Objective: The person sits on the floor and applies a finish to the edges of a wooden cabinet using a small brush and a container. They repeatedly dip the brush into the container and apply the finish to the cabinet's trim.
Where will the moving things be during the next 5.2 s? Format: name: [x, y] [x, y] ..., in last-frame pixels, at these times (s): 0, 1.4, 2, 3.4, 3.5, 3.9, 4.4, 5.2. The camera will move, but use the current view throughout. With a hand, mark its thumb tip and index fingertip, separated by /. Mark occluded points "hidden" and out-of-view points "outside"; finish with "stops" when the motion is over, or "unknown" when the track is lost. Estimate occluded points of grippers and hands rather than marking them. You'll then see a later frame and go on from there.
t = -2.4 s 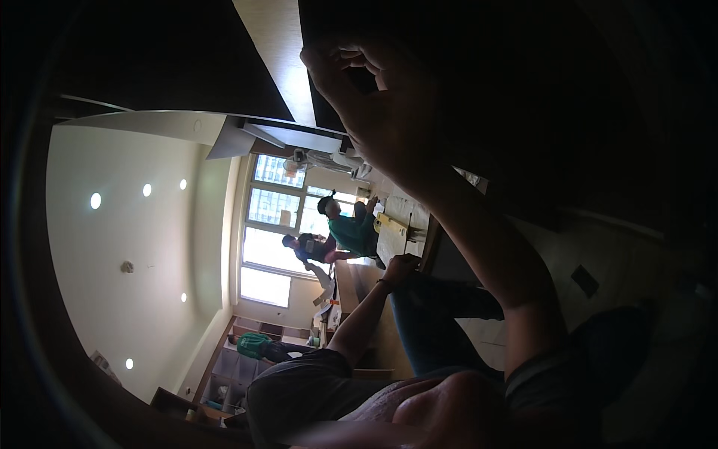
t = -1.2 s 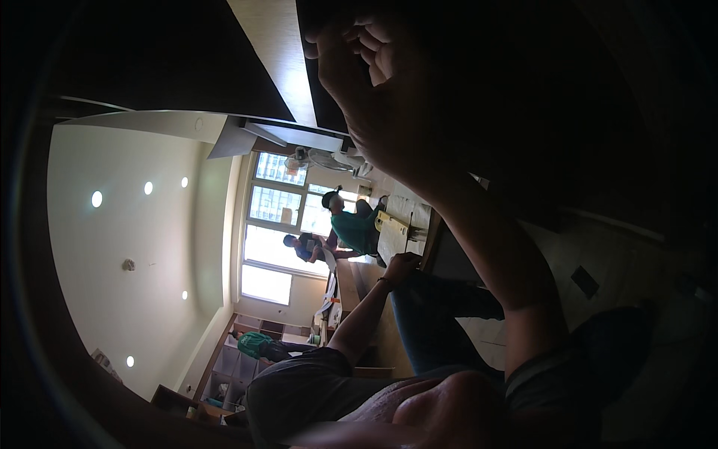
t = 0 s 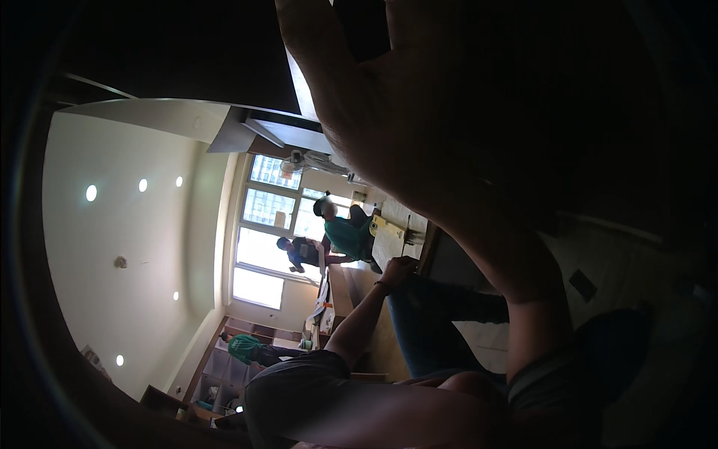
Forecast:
right hand: outside [323, 120]/[323, 108] [324, 108]/[326, 103] [326, 105]/[324, 103] [326, 102]/[325, 101] [326, 103]/[322, 101] [323, 112]/[320, 110] [314, 114]/[320, 108]

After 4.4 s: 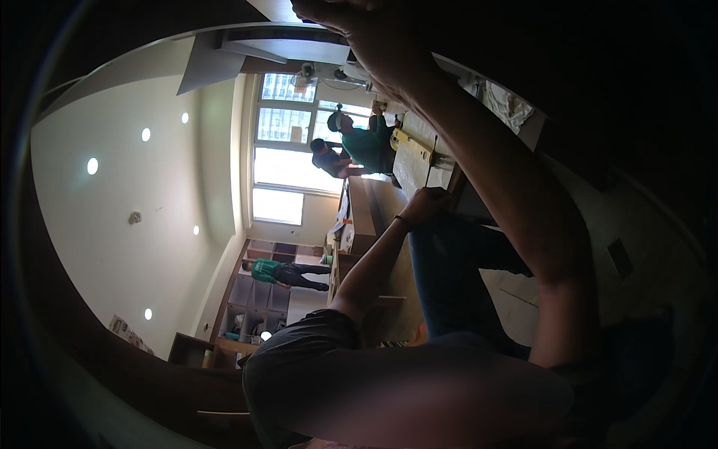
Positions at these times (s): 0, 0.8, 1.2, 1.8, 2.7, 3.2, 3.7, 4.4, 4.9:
right hand: [301, 7]/[300, 7] [285, 11]/[297, 2] [285, 9]/outside [286, 7]/outside outside outside outside outside outside

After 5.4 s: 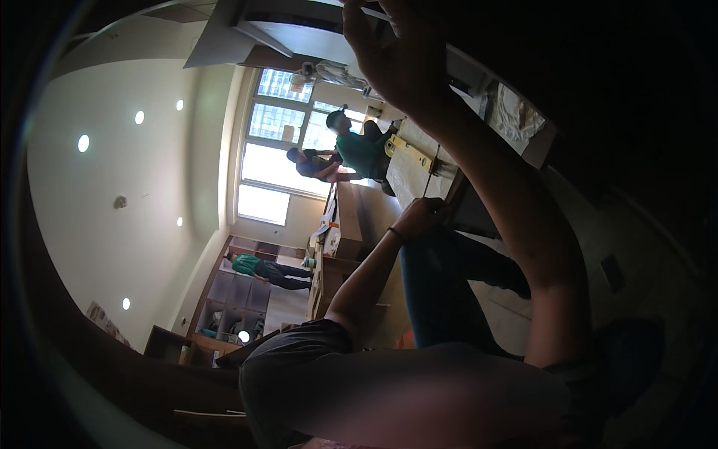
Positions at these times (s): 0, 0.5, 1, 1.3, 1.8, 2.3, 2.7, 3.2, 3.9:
left hand: [448, 210]/[446, 208] [328, 13]/[289, 5] outside outside outside outside outside outside outside
right hand: [356, 7]/[356, 2] [445, 3]/[444, 10] [441, 21]/[446, 20] [443, 24]/[447, 23] [451, 20]/[451, 22] [445, 25]/[449, 22] stops

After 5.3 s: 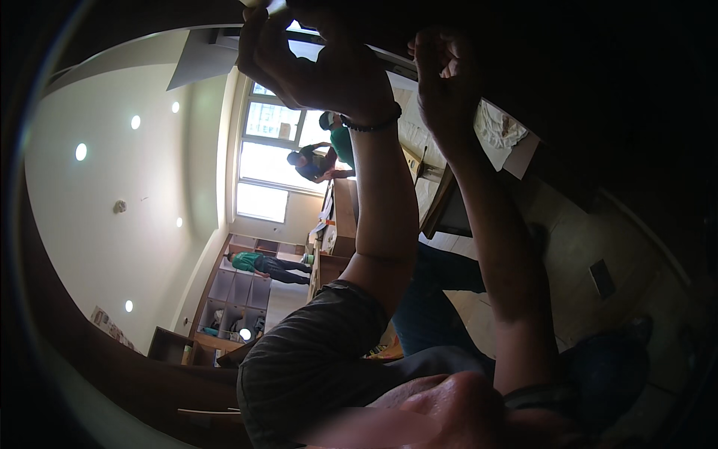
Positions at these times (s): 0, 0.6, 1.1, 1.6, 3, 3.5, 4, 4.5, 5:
left hand: outside/[286, 7] [295, 13]/[276, 18] [272, 71]/[270, 61] [312, 83]/[326, 86] [407, 206]/[406, 204] [444, 200]/[446, 197] [459, 206]/[461, 197] [493, 200]/[493, 189] [475, 210]/[479, 191]
right hand: [413, 41]/[418, 35] [412, 41]/[419, 34] [409, 43]/[420, 36] [414, 36]/[418, 34] [379, 25]/outside [347, 122]/[342, 118] [462, 306]/[472, 306] [326, 346]/[322, 372] [336, 351]/[333, 378]

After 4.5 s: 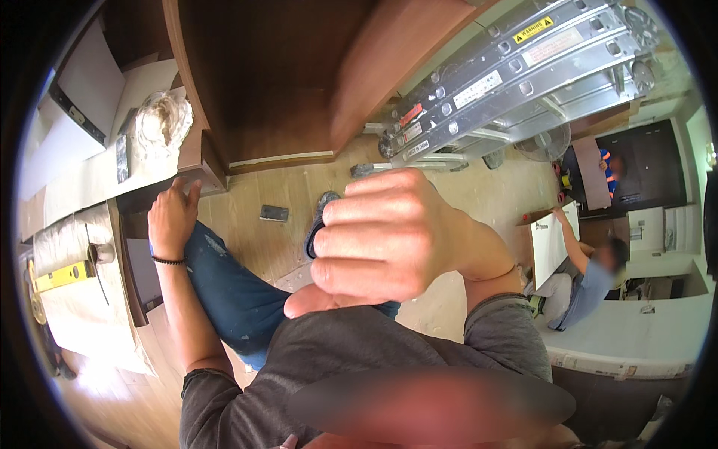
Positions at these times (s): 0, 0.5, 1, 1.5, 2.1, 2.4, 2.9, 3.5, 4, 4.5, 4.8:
small thin paintbrush: [95, 267] [95, 267] [95, 267] [95, 267] [95, 267] [95, 267] [85, 280] [88, 264] [58, 255] [203, 137] [268, 124]
small round container of brown finish: [102, 253] [102, 253] [102, 253] [102, 253] [102, 253] [102, 253] [102, 253] [98, 251] [85, 257] [236, 190] [289, 173]
left hand: [195, 184]/[183, 186] [193, 193]/[181, 186] [195, 198]/[185, 183] [194, 193]/[183, 180] [103, 310]/[96, 307] [98, 272]/[90, 279] [94, 282]/[89, 277] [112, 240]/[93, 256] [97, 254]/[83, 259] [250, 202]/[217, 173] [303, 197]/[276, 162]
right hand: [308, 305]/[359, 266] [309, 311]/[357, 282] [367, 174]/[365, 164] [360, 177]/[357, 161] [370, 180]/[363, 164] [364, 180]/[359, 163] [367, 179]/[363, 164] [370, 178]/[366, 164] [328, 172]/[324, 154] [253, 219]/[243, 161] [295, 204]/[293, 153]

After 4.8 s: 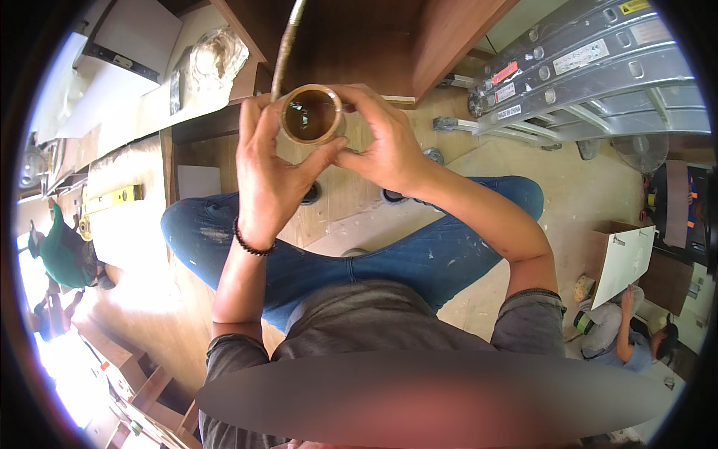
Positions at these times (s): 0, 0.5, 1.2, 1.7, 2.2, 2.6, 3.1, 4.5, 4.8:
small thin paintbrush: [284, 54] [295, 32] [398, 49] [405, 57] [405, 61] [395, 60] [393, 61] [373, 77] [357, 73]
small round container of brown finish: [311, 114] [423, 76] [418, 78] [414, 80] [412, 81] [411, 81] [409, 82] [415, 73] [498, 62]
left hand: [336, 144]/[304, 100] [275, 96]/[282, 81] [336, 74]/[373, 53] [362, 79]/[388, 56] [363, 84]/[388, 63] [354, 83]/[379, 62] [349, 87]/[376, 64] [330, 90]/[332, 85] [332, 95]/[333, 90]
right hand: [328, 152]/[324, 90] [413, 96]/[427, 59] [432, 89]/[429, 55] [428, 91]/[423, 59] [427, 91]/[422, 59] [426, 91]/[421, 58] [425, 92]/[418, 60] [423, 88]/[427, 54] [477, 61]/[499, 39]

